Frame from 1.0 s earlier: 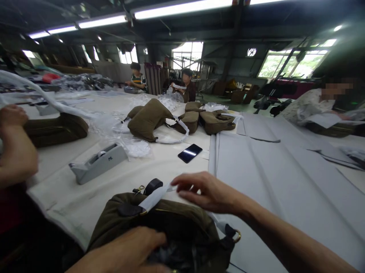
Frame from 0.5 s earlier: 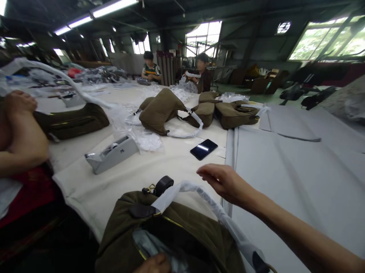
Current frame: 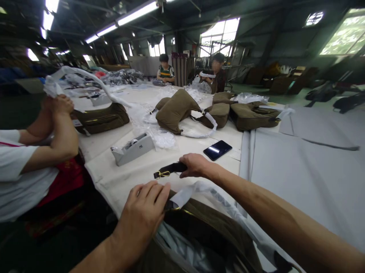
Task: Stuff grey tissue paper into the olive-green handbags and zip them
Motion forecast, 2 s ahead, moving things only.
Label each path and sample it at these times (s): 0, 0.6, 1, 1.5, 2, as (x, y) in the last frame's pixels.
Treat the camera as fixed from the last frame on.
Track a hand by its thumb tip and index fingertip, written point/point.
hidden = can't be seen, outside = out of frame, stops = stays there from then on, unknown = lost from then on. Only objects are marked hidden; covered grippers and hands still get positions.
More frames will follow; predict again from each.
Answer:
olive-green handbag with wrapped handle: (197, 237) outside outside (206, 272) hidden
rolled black strap with gold clasps: (173, 168) (179, 213) outside outside outside
left hand: (164, 206)/(172, 195) (142, 209)/(149, 199) (137, 200)/(147, 199) (153, 232)/(148, 197) outside/(150, 235)
right hand: (181, 179)/(182, 168) (177, 196)/(177, 203) outside (195, 215)/(181, 206) unknown

